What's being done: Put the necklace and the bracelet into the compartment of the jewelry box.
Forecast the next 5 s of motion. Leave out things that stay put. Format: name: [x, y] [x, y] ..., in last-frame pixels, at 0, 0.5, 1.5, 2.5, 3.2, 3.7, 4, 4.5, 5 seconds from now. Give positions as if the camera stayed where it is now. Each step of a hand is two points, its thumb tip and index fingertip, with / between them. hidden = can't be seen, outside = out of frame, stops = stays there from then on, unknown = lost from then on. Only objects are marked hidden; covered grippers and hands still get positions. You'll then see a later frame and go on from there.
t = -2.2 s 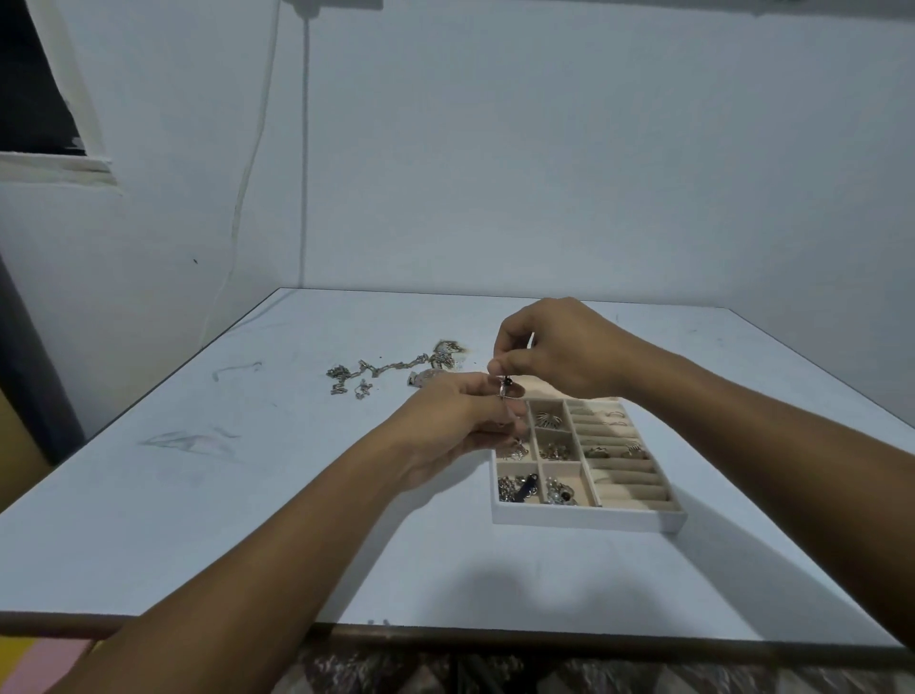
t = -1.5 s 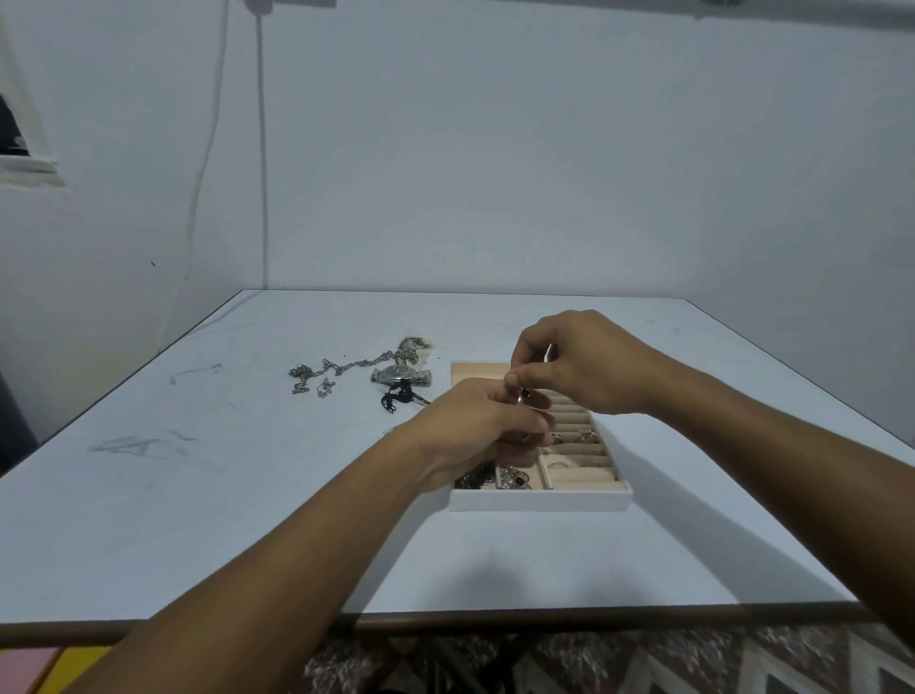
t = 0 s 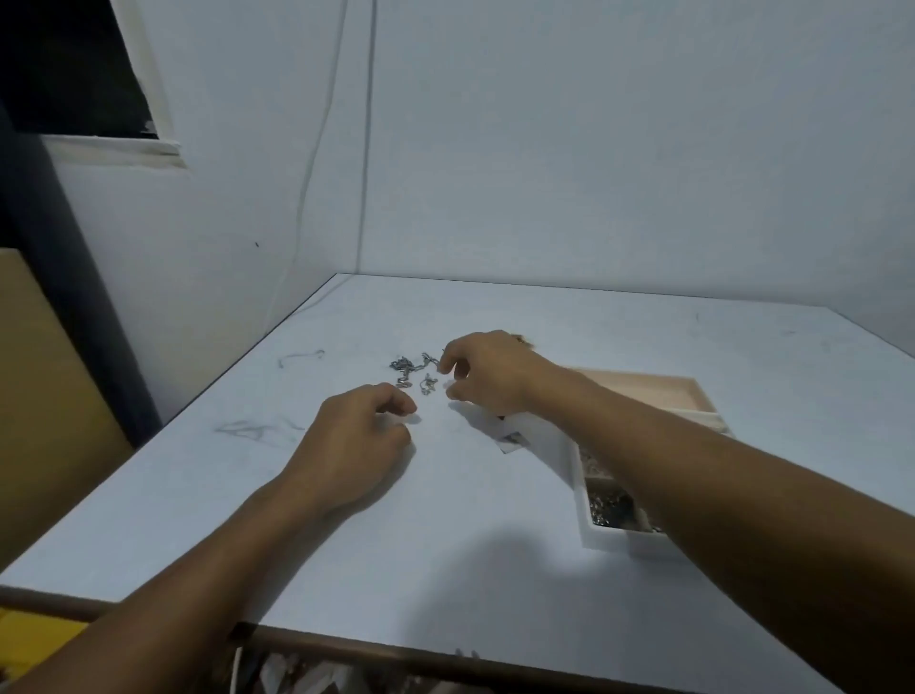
small silver dangling jewelry piece: [427, 384] [427, 387] [433, 388] [447, 353] [508, 345] [598, 377] [647, 395] [681, 436] hidden
left hand: [395, 422]/[417, 410] [380, 400]/[395, 386] [395, 382]/[408, 375] [440, 341]/[446, 330] [537, 376]/[541, 356] [622, 419]/[622, 394] [677, 444]/[669, 416] [710, 474]/[696, 455] [701, 481]/[688, 456]
right hand: [447, 384]/[439, 369] [429, 382]/[443, 372] [452, 380]/[447, 377] [455, 327]/[442, 333] [508, 322]/[502, 323] [590, 358]/[593, 358] [638, 377]/[636, 375] [678, 413]/[678, 415] [707, 452]/[711, 454]

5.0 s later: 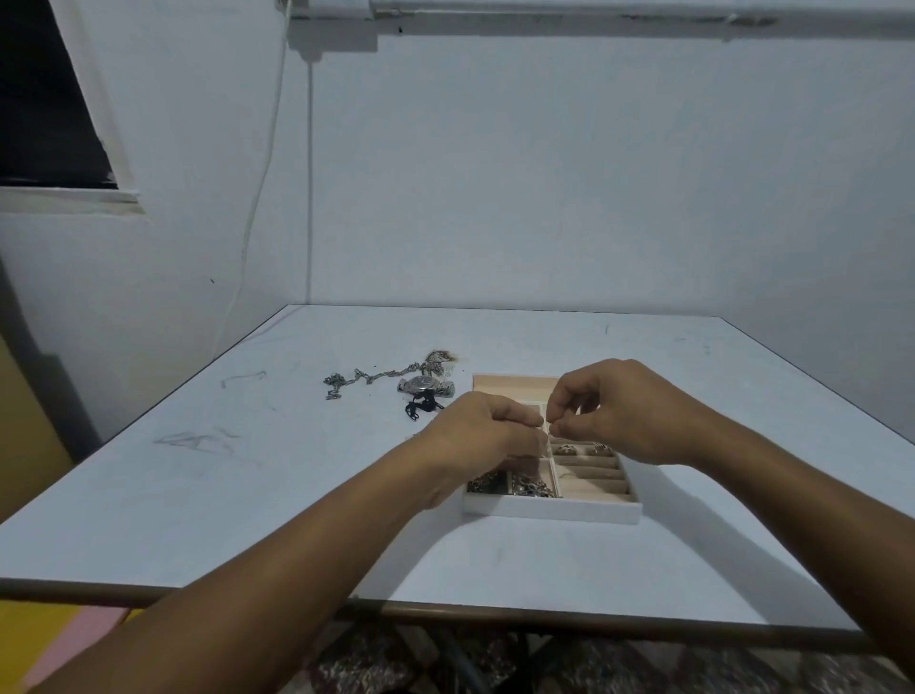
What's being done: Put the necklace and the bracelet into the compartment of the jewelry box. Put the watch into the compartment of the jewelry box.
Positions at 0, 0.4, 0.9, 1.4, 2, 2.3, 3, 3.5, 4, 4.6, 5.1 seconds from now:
black bracelet: [422, 405] [422, 405] [422, 405] [417, 405] [419, 400] [467, 383] [568, 387] [568, 398] stops
left hand: [544, 448]/[543, 432] [469, 432]/[480, 424] [405, 450]/[424, 442] [405, 463]/[421, 447] [436, 451]/[444, 437] [456, 428]/[459, 413] [474, 427]/[483, 428] [474, 428]/[480, 432] [474, 429]/[484, 427] [477, 429]/[488, 418] [407, 398]/[411, 386]
right hand: [550, 426]/[551, 427] [511, 438]/[506, 416] [431, 415]/[414, 389] [411, 415]/[412, 409] [435, 394]/[420, 401] [477, 382]/[463, 384] [579, 386]/[567, 386] [574, 399]/[564, 402] [579, 394]/[564, 405] [566, 390]/[556, 391] [472, 376]/[460, 377]

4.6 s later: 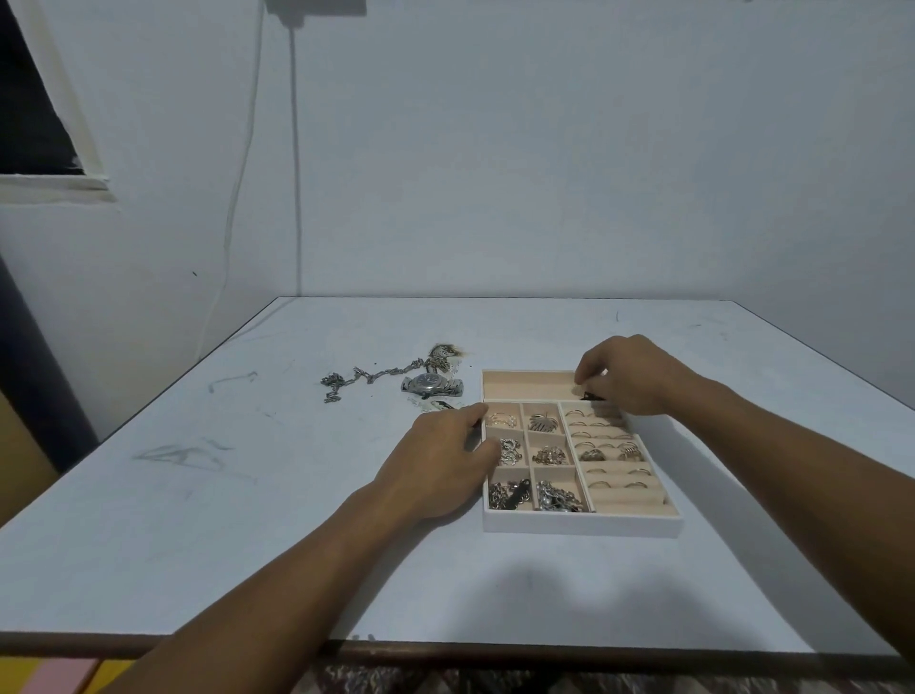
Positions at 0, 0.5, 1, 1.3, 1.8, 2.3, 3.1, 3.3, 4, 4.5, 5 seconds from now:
silver chain necklace: [375, 375] [375, 375] [375, 375] [372, 374] [377, 340] [389, 301] [449, 225] [479, 211] [547, 264] [529, 297] [520, 315]
left hand: [495, 434]/[504, 421] [415, 401]/[418, 387] [351, 370]/[361, 365] [347, 367]/[357, 362] [362, 337]/[364, 334] [402, 299]/[405, 282] [460, 239]/[465, 222] [489, 233]/[493, 214] [554, 290]/[565, 277] [548, 327]/[554, 318] [543, 343]/[551, 337]
right hand: [586, 387]/[574, 388] [484, 374]/[471, 375] [396, 367]/[396, 359] [394, 368]/[397, 369] [397, 326]/[394, 331] [395, 256]/[391, 255] [460, 135]/[456, 131] [485, 115]/[482, 109] [553, 173]/[549, 168] [538, 217]/[531, 215] [522, 244]/[515, 243]

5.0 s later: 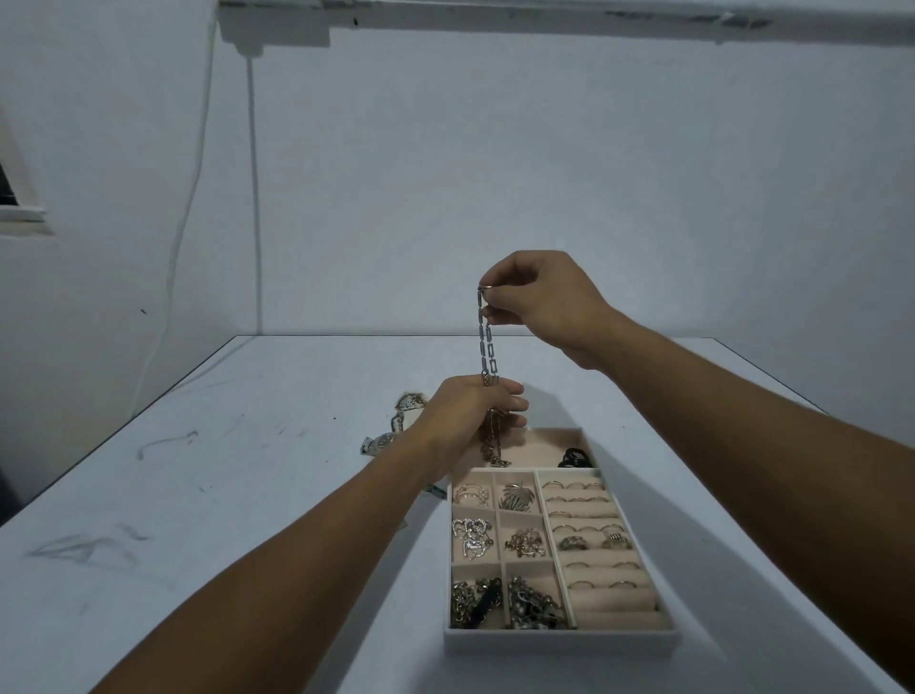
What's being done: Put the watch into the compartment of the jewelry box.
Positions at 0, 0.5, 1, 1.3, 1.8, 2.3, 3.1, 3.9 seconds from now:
silver chain necklace: [490, 375] [492, 408] [494, 458] [491, 458] [492, 453] [498, 450] [507, 450] [515, 450]
left hand: [517, 405]/[525, 398] [514, 411]/[521, 405] [490, 409]/[501, 405] [488, 440]/[483, 436] [481, 443]/[489, 439] [491, 450]/[494, 440] [476, 441]/[480, 437] [485, 446]/[482, 439]
right hand: [492, 297]/[484, 295] [492, 349]/[485, 349] [505, 382]/[498, 379] [494, 446]/[489, 442] [514, 445]/[499, 447] [501, 458]/[490, 450] [547, 450]/[538, 452] [552, 441]/[538, 441]

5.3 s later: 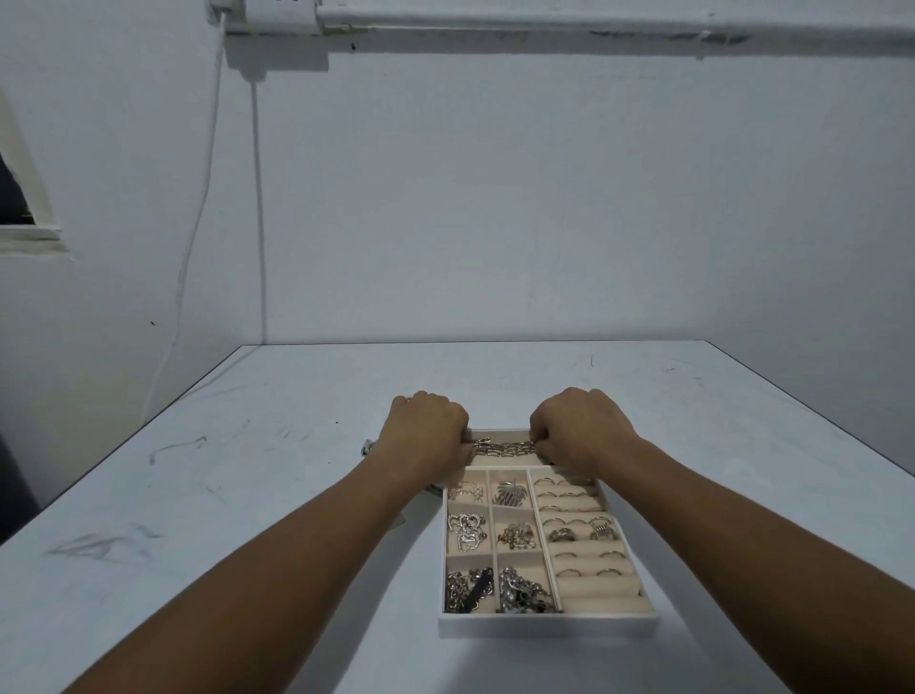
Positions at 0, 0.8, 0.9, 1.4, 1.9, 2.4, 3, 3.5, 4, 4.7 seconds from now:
silver chain necklace: [502, 448] [454, 501] stops
silver metal wristwatch: hidden [386, 465] [386, 465] [386, 465] [352, 464] [425, 431] [480, 457] [481, 463] [491, 462] [490, 459]
left hand: [473, 436]/[458, 438] [432, 447]/[437, 424] [415, 469]/[423, 451] [398, 504]/[377, 513] [429, 507]/[443, 493] [431, 482]/[429, 483] [482, 436]/[478, 450] [459, 467]/[449, 449] [462, 434]/[452, 421] [468, 453]/[465, 456]
right hand: [551, 438]/[537, 442] [510, 437]/[499, 448] [484, 436]/[475, 443] [387, 434]/[400, 433] [394, 443]/[399, 433] [450, 415]/[439, 415] [494, 437]/[490, 435] [496, 438]/[485, 445] [507, 442]/[506, 445] [515, 446]/[506, 448]

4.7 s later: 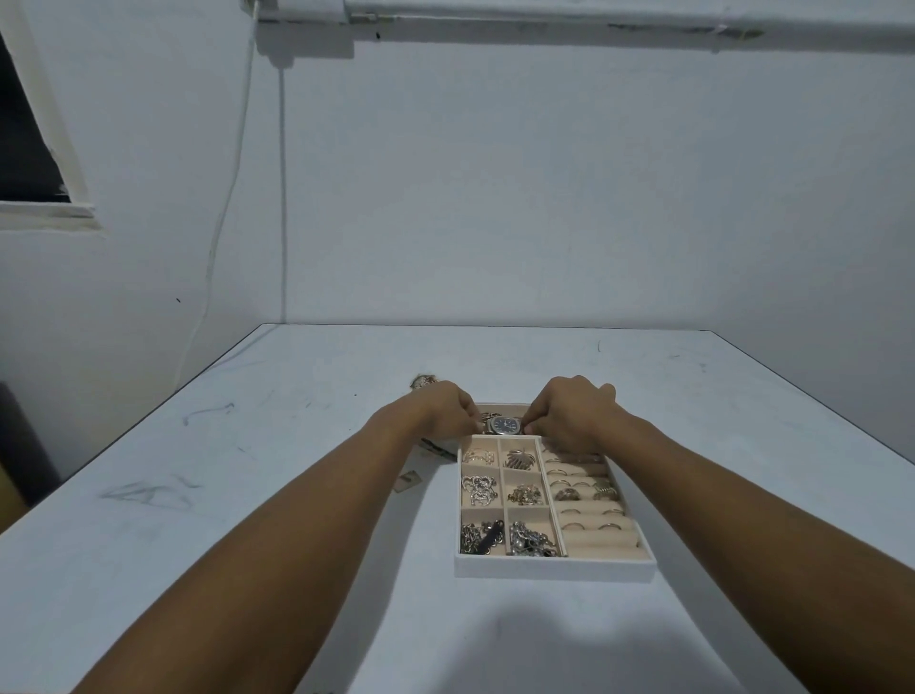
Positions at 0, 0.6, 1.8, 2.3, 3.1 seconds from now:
white compartmented jewelry box: [546, 485] [546, 485] [546, 485] [542, 484] [528, 424]
left hand: [481, 422]/[477, 426] [473, 422]/[476, 430] [463, 470]/[475, 474] [464, 469]/[472, 469] [462, 414]/[463, 436]
right hand: [524, 418]/[516, 421] [539, 420]/[527, 423] [612, 484]/[604, 459] [623, 489]/[594, 488] [594, 424]/[577, 420]

